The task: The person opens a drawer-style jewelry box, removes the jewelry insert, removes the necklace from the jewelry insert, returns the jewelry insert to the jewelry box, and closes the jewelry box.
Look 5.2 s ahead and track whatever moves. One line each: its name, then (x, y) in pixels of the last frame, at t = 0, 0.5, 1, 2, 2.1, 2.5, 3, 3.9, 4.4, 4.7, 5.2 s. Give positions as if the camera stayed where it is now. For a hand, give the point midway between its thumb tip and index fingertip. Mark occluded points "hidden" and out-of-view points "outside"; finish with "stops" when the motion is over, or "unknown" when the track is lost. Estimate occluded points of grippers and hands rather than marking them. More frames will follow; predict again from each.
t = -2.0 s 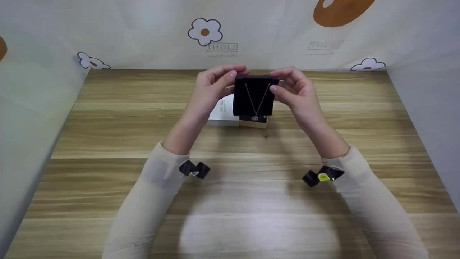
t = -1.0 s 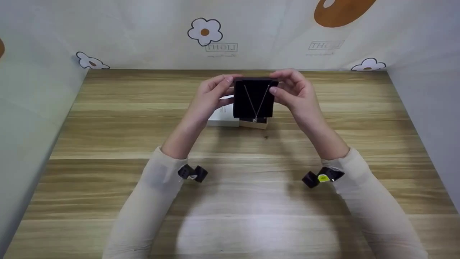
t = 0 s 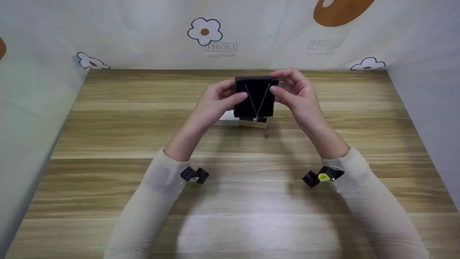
left hand: (244, 92) (245, 92) (242, 94) (235, 100) (236, 100) (238, 100) (239, 101) (234, 97) (236, 99) (241, 98) (248, 100)
right hand: (268, 84) (268, 85) (267, 85) (268, 86) (268, 86) (268, 87) (269, 88) (278, 83) (261, 89) (254, 92) (254, 94)

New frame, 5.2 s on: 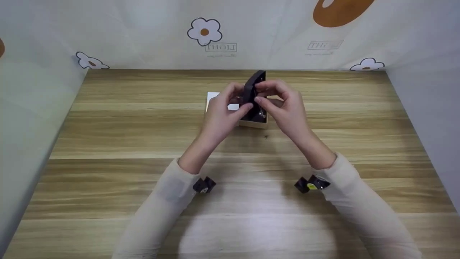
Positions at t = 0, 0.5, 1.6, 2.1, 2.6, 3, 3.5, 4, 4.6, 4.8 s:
black foam jewelry insert: (252, 92) (254, 94) (252, 104) (252, 109) (254, 114) (257, 118) (255, 116) (251, 112) (248, 107) (248, 106)
thin chain necklace with pendant: (259, 110) (260, 110) (262, 113) (263, 112) (263, 101) (259, 98) (266, 91) (273, 105) (270, 109) (269, 109)
left hand: (248, 100) (251, 102) (247, 106) (246, 108) (246, 113) (248, 116) (244, 115) (236, 111) (231, 106) (232, 105)
right hand: (254, 94) (255, 96) (254, 103) (256, 102) (261, 97) (261, 95) (269, 88) (282, 82) (284, 88) (284, 89)

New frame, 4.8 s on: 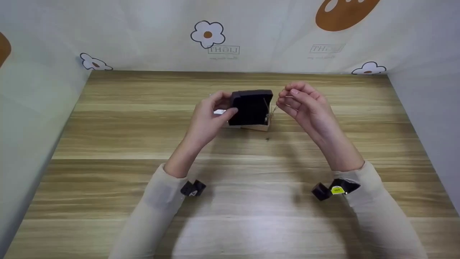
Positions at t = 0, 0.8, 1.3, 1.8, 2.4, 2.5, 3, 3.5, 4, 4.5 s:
black foam jewelry insert: (250, 108) (250, 104) (248, 102) (247, 101) (244, 102) (243, 101) (244, 104) (246, 106) (246, 107) (249, 111)
left hand: (234, 107) (233, 104) (231, 101) (231, 100) (228, 101) (227, 101) (229, 104) (230, 106) (231, 107) (233, 111)
right hand: (287, 92) (278, 99) (273, 102) (270, 101) (270, 102) (270, 103) (270, 102) (269, 103) (266, 105) (264, 109)

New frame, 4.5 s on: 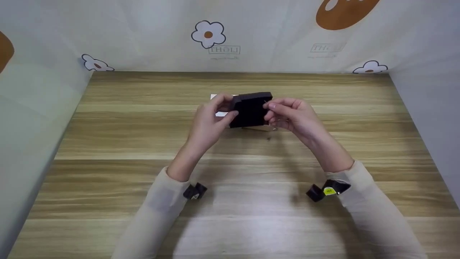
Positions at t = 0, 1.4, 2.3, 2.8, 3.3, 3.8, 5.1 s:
black foam jewelry insert: (250, 110) (250, 117) (247, 116) (246, 116) stops
thin chain necklace with pendant: (270, 114) (285, 103) (304, 98) (322, 90) (337, 84) (337, 96) (313, 104)
left hand: (234, 111) (233, 115) (230, 113) (228, 113) stops
right hand: (265, 108) (290, 84) (311, 77) (331, 69) (346, 65) (343, 81) (314, 97)

